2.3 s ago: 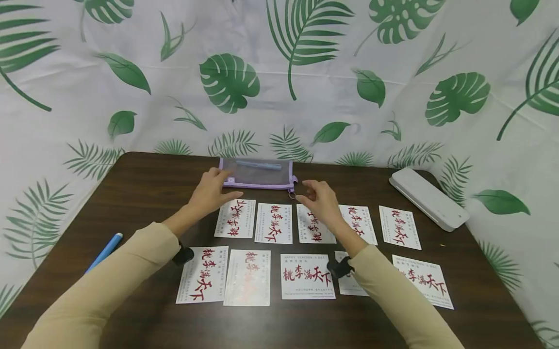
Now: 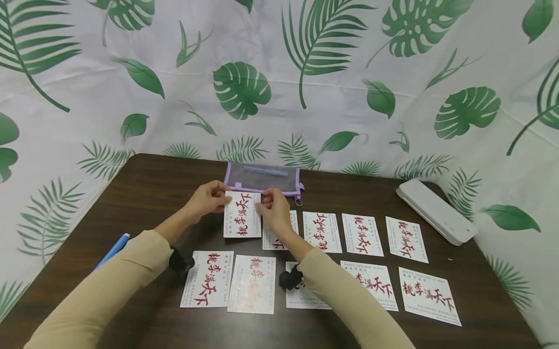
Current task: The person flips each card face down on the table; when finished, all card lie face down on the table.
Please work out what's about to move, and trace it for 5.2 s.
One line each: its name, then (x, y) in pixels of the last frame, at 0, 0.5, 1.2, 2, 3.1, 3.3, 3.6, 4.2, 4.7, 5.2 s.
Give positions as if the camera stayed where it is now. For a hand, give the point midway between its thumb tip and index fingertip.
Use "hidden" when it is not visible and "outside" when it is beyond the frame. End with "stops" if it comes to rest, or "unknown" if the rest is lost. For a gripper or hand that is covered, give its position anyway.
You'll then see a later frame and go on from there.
white card with red calligraphy: (243, 214) (249, 187) (238, 200) (223, 221) stops
left hand: (233, 196) (236, 181) (227, 199) (213, 218) (234, 210) (256, 214) (269, 217) (270, 220) (270, 220) (272, 204)
right hand: (262, 200) (246, 202) (255, 201) (242, 225) (283, 209) (294, 212) (298, 216) (298, 217) (299, 215) (302, 208)

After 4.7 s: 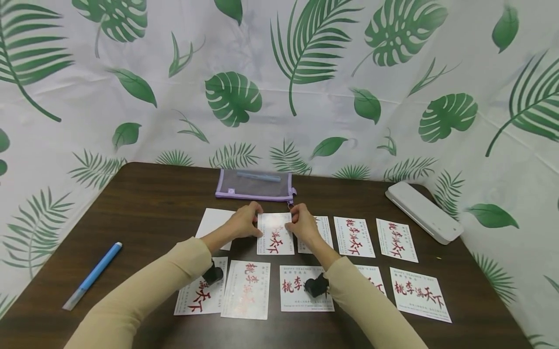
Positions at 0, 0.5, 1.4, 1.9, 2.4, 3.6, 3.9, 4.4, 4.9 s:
white card with red calligraphy: (275, 234) (275, 228) (272, 205) (268, 220) (263, 232) stops
left hand: (264, 224) (265, 208) (264, 192) (256, 221) (252, 231) (263, 223) (294, 224) (303, 224) (303, 225)
right hand: (291, 218) (294, 212) (288, 206) (286, 223) (282, 235) (300, 219) (327, 219) (331, 222) (331, 222)

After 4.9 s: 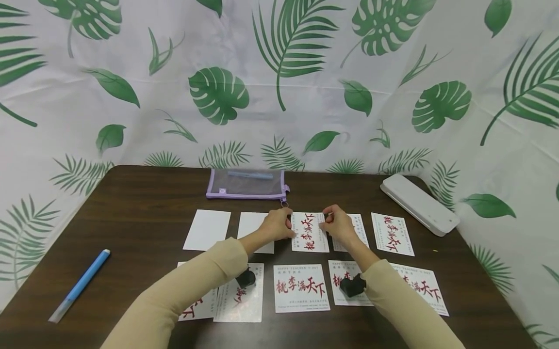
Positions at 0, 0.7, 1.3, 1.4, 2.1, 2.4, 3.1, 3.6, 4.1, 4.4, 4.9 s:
white card with red calligraphy: (309, 232) (309, 229) (303, 209) (304, 206) (303, 205) (302, 215) (300, 231) stops
left hand: (296, 223) (296, 216) (291, 197) (292, 194) (287, 206) (289, 216) (287, 238) (286, 240) (311, 221) (329, 221) (334, 219)
right hand: (325, 219) (328, 211) (300, 219) (298, 219) (321, 208) (320, 218) (319, 234) (319, 234) (351, 213) (361, 216) (362, 218)

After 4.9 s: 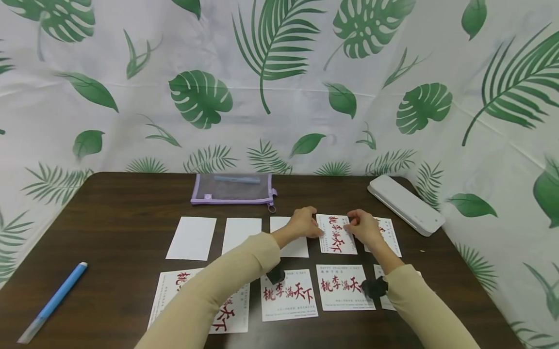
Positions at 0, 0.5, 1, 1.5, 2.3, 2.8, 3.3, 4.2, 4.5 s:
white card with red calligraphy: (336, 234) (337, 234) (338, 232) (333, 228) (327, 198) (322, 209) (328, 202) (335, 233) (334, 234)
left hand: (322, 222) (323, 224) (323, 223) (315, 212) (313, 194) (321, 189) (316, 206) (320, 241) (320, 241)
right hand: (350, 220) (350, 221) (352, 214) (346, 210) (326, 215) (333, 209) (348, 203) (351, 233) (350, 232)

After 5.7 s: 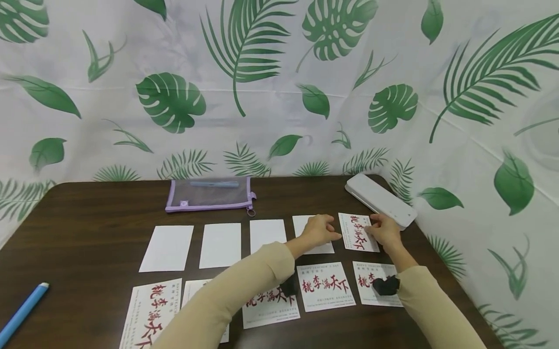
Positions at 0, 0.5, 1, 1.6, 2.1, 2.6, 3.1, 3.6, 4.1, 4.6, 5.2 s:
white card with red calligraphy: (358, 233) (358, 232) (358, 232) (359, 228) (350, 221) (333, 214) (331, 201) (334, 202) (350, 223) (354, 232) (354, 232)
left hand: (339, 227) (346, 232) (346, 239) (345, 238) (334, 209) (321, 202) (328, 188) (321, 206) (339, 228) (341, 243) (343, 244)
right hand: (372, 223) (370, 224) (370, 224) (373, 213) (361, 206) (339, 212) (345, 204) (354, 203) (366, 222) (370, 230) (371, 232)

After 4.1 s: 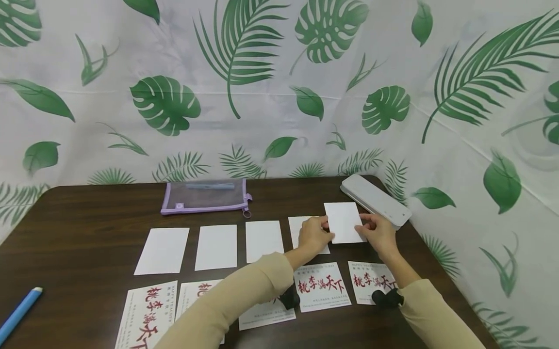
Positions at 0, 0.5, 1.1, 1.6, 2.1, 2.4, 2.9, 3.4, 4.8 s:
white card with red calligraphy: (147, 319) (147, 319) (147, 319) (147, 319) (147, 319) (147, 319) (147, 319) (146, 312) (145, 300)
left hand: (334, 229) (336, 243) (338, 244) (314, 228) (241, 238) (207, 249) (155, 275) (135, 290) (132, 274)
right hand: (361, 222) (365, 230) (366, 232) (330, 214) (262, 229) (231, 243) (182, 269) (171, 281) (173, 270)

